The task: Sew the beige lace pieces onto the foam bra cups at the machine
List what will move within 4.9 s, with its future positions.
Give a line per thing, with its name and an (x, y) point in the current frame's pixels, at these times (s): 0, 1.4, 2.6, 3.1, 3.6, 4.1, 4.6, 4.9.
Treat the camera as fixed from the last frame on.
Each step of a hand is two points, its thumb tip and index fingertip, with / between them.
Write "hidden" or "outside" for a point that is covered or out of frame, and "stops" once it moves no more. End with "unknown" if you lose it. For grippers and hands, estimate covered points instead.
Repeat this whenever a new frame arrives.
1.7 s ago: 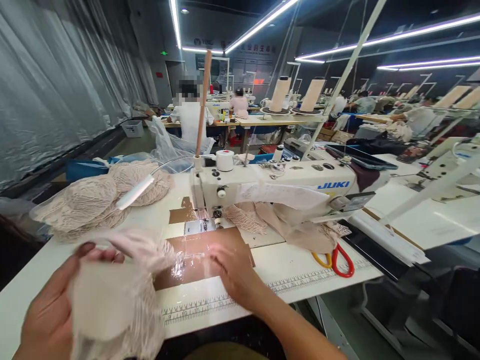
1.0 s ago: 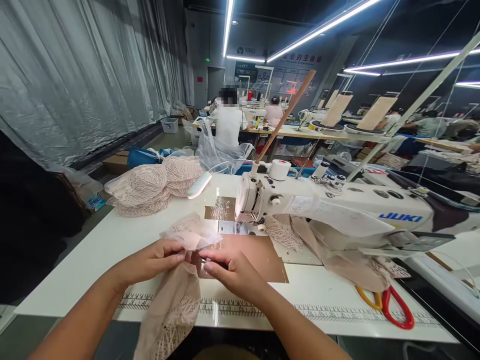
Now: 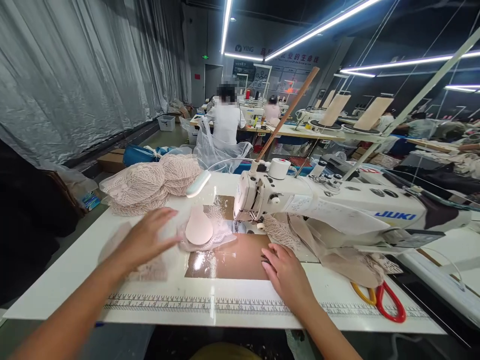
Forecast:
beige lace foam bra cup: (204, 231) (272, 288) (237, 359) (238, 319) (227, 295) stops
beige lace foam bra cup: (133, 256) (127, 245) stops
metal thread snips: (266, 260) hidden (285, 260) (285, 260) (273, 257) (266, 253) (244, 248) (245, 248)
left hand: (179, 234)/(178, 212) (197, 342)/(196, 289) (231, 353)/(230, 285) (238, 298)/(237, 320) (228, 259)/(230, 271) (233, 250)/(233, 250) (232, 246)/(236, 257) (233, 247)/(235, 257)
right hand: (268, 261)/(261, 252) outside/(249, 349) (249, 330)/(237, 296) (251, 287)/(238, 277) (272, 263)/(264, 256) (271, 262)/(259, 245) (249, 257)/(242, 247) (250, 256)/(243, 245)

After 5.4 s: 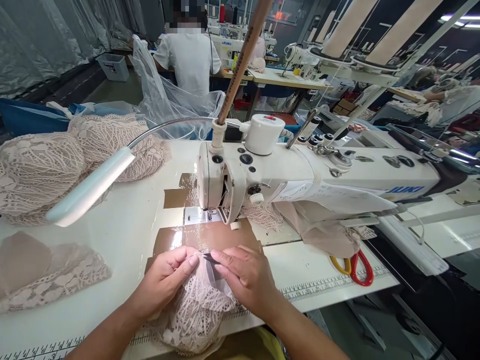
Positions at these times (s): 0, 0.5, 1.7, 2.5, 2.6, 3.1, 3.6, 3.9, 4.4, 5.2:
beige lace foam bra cup: (197, 310) (197, 312) (187, 333) (188, 339) (189, 333) (183, 318) (213, 354) outside outside (172, 245)
metal thread snips: (210, 257) (209, 259) (258, 255) stops
left hand: (198, 257)/(204, 267) (198, 259)/(203, 272) (197, 263)/(197, 279) (197, 270)/(191, 292) (182, 265)/(185, 292) (191, 331)/(197, 273) outside/(146, 308) outside/(187, 331) (196, 317)/(181, 331) (209, 246)/(208, 258)
right hand: (220, 264)/(209, 253) (219, 266)/(207, 256) (206, 278)/(213, 289) (202, 282)/(207, 281) (205, 285)/(213, 288) (212, 296)/(221, 296) (214, 330)/(224, 314) outside (195, 330)/(204, 324) (221, 242)/(212, 247)

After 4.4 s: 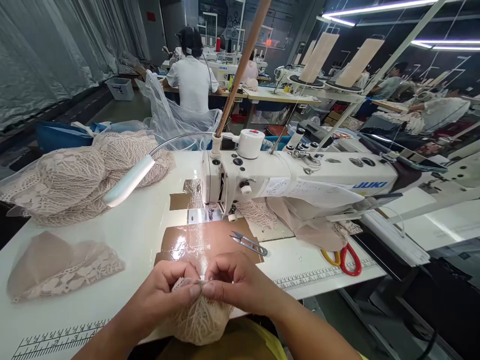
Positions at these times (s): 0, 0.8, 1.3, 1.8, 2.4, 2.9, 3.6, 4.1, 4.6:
beige lace foam bra cup: (199, 314) (180, 238) (186, 238) (185, 227) (182, 224) (153, 245) (121, 263) (139, 245) (67, 264)
beige lace foam bra cup: (61, 267) (61, 267) (61, 267) (61, 267) (61, 267) (61, 267) (148, 296) (255, 292) (181, 342)
left hand: (203, 284)/(190, 300) (211, 241)/(211, 251) (206, 234)/(213, 229) (205, 226)/(211, 226) (202, 224)/(206, 220) (143, 233)/(142, 214) outside/(112, 354) (153, 261)/(153, 243) outside/(193, 308)
right hand: (202, 291)/(209, 292) (222, 236)/(214, 242) (217, 233)/(212, 234) (220, 233)/(211, 223) (221, 233)/(211, 224) (225, 226)/(219, 219) (155, 358)/(158, 284) (275, 289)/(263, 272) unknown

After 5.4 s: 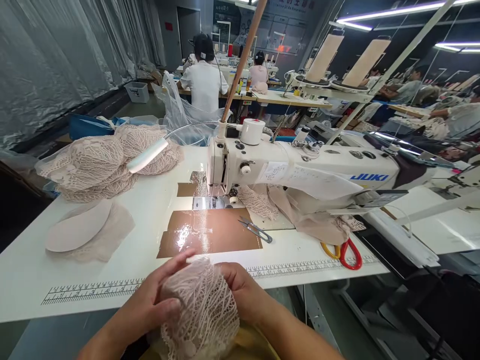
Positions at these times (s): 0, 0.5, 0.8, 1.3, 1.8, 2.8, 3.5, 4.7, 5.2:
beige lace foam bra cup: (199, 310) (187, 289) (186, 283) (197, 301) (194, 291) (202, 295) hidden (186, 222) (186, 217)
left hand: (180, 306)/(194, 255) (175, 272)/(183, 258) (166, 279)/(167, 260) (187, 299)/(191, 266) (191, 283)/(187, 274) (199, 259)/(199, 271) unknown
right hand: (206, 308)/(216, 298) (224, 255)/(214, 265) (216, 268)/(225, 275) (199, 293)/(207, 287) (201, 263)/(207, 271) (205, 259)/(204, 261) (238, 223)/(236, 223) (221, 215)/(215, 212) (226, 218)/(215, 211)

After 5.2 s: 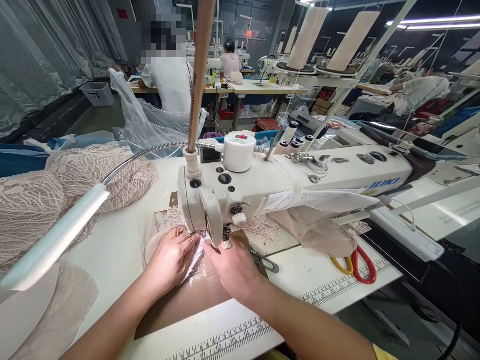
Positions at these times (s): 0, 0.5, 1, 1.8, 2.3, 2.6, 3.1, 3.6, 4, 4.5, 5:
beige lace foam bra cup: (173, 250) (170, 246) (188, 324) (177, 298) (161, 278) stops
left hand: (195, 245)/(200, 248) (186, 248)/(186, 230) (191, 286)/(199, 261) (188, 264)/(204, 240) (198, 279)/(196, 285) (192, 280)/(189, 291) (194, 288)/(202, 283) (199, 288)/(210, 280) (199, 289)/(212, 281) (198, 271)/(207, 257) (194, 271)/(205, 262)
right hand: (221, 253)/(206, 244) (221, 257)/(205, 249) (219, 261)/(204, 255) (218, 254)/(207, 248) (223, 251)/(212, 249) (224, 254)/(214, 252) (230, 287)/(212, 283) (230, 291)/(211, 282) (228, 282)/(214, 280) (229, 284)/(219, 286) (230, 285)/(217, 284)

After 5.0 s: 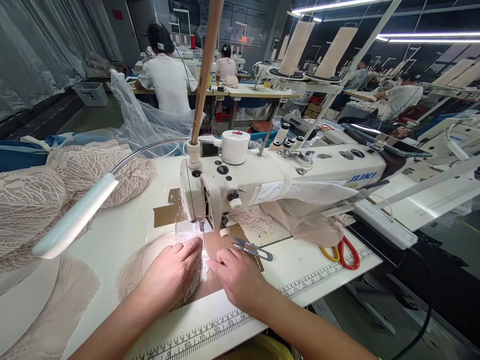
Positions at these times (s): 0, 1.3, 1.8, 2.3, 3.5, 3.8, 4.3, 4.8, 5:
beige lace foam bra cup: (161, 268) (161, 248) (160, 237) (160, 232) (170, 271) stops
left hand: (193, 261)/(203, 253) (182, 245)/(199, 235) (185, 247)/(201, 239) (185, 241)/(201, 239) (192, 246)/(198, 241) (195, 247)/(202, 240) (196, 249)/(202, 240) (161, 236)/(155, 242) (151, 245)/(144, 260)
right hand: (227, 273)/(215, 273) (218, 253)/(209, 250) (217, 247)/(205, 243) (215, 242)/(202, 232) (216, 239)/(207, 236) (214, 240)/(205, 236) (216, 242)/(205, 237) (204, 267)/(205, 268) (200, 286)/(205, 280)

